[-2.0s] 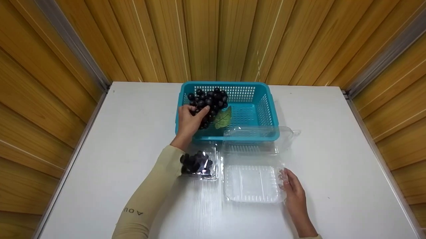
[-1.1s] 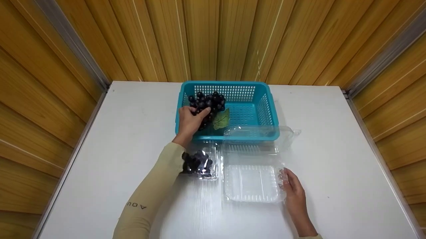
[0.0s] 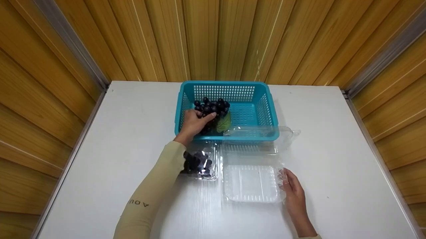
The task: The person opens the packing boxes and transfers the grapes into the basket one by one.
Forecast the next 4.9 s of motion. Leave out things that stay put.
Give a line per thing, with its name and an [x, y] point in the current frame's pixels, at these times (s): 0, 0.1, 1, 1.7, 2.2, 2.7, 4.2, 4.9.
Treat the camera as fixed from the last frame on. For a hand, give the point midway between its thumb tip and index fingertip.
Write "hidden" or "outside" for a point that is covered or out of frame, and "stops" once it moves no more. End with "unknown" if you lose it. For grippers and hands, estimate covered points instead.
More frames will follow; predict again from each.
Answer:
large clear plastic clamshell box: [253, 166] [253, 166] [253, 166] [252, 166] [252, 166] [252, 168] [252, 177] [252, 177]
right hand: [288, 174] [288, 174] [288, 174] [287, 175] [288, 174] [289, 175] [297, 176] [296, 169]

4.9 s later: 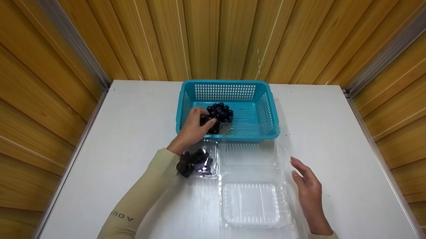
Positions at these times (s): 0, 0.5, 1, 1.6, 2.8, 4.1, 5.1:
left hand: [215, 119] [213, 121] [212, 125] [210, 130] [207, 146] [207, 162] [204, 160]
right hand: [296, 167] [287, 163] [281, 160] [274, 158] [261, 158] [249, 161] [243, 167]

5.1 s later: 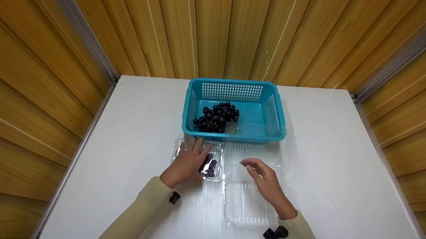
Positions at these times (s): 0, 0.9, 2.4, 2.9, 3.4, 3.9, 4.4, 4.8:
right hand: [248, 167] [243, 168] [232, 170] [223, 169] [220, 168] [219, 166] stops

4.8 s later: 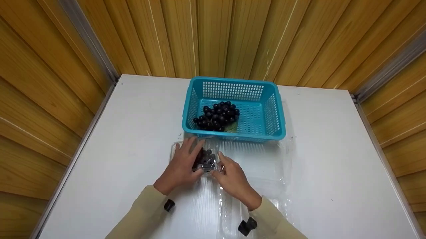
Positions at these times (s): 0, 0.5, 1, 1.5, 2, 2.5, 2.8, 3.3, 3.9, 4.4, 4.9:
left hand: [206, 156] [204, 153] [203, 150] [203, 148] [202, 146] [203, 144] [204, 145] [204, 147] [208, 143] [209, 134] [210, 128]
right hand: [218, 162] [218, 164] [219, 167] [220, 166] [220, 171] [221, 172] [220, 174] [217, 176] [214, 182] stops

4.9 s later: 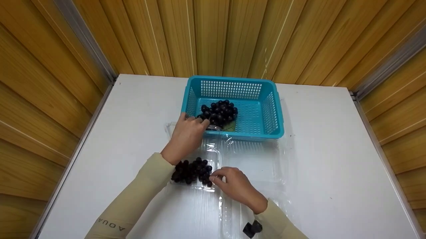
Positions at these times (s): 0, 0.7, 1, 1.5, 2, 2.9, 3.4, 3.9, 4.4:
dark purple grape bunch: [192, 172] [192, 172] [192, 172] [192, 172] [192, 172] [193, 176] [196, 178] [198, 179] [198, 168]
left hand: [207, 128] [208, 128] [208, 124] [208, 126] [203, 139] [196, 179] [198, 180] [202, 179] [202, 172]

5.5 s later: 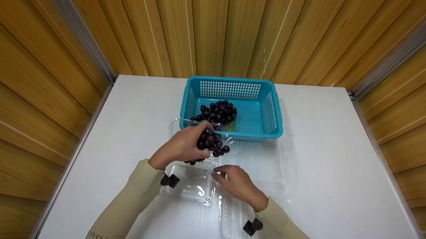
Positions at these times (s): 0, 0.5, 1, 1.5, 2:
dark purple grape bunch: [208, 143] [219, 132] [230, 117] [240, 108] [246, 104]
left hand: [213, 144] [224, 132] [235, 116] [245, 105] [251, 101]
right hand: [216, 175] [221, 172] [229, 168] [235, 165] [238, 165]

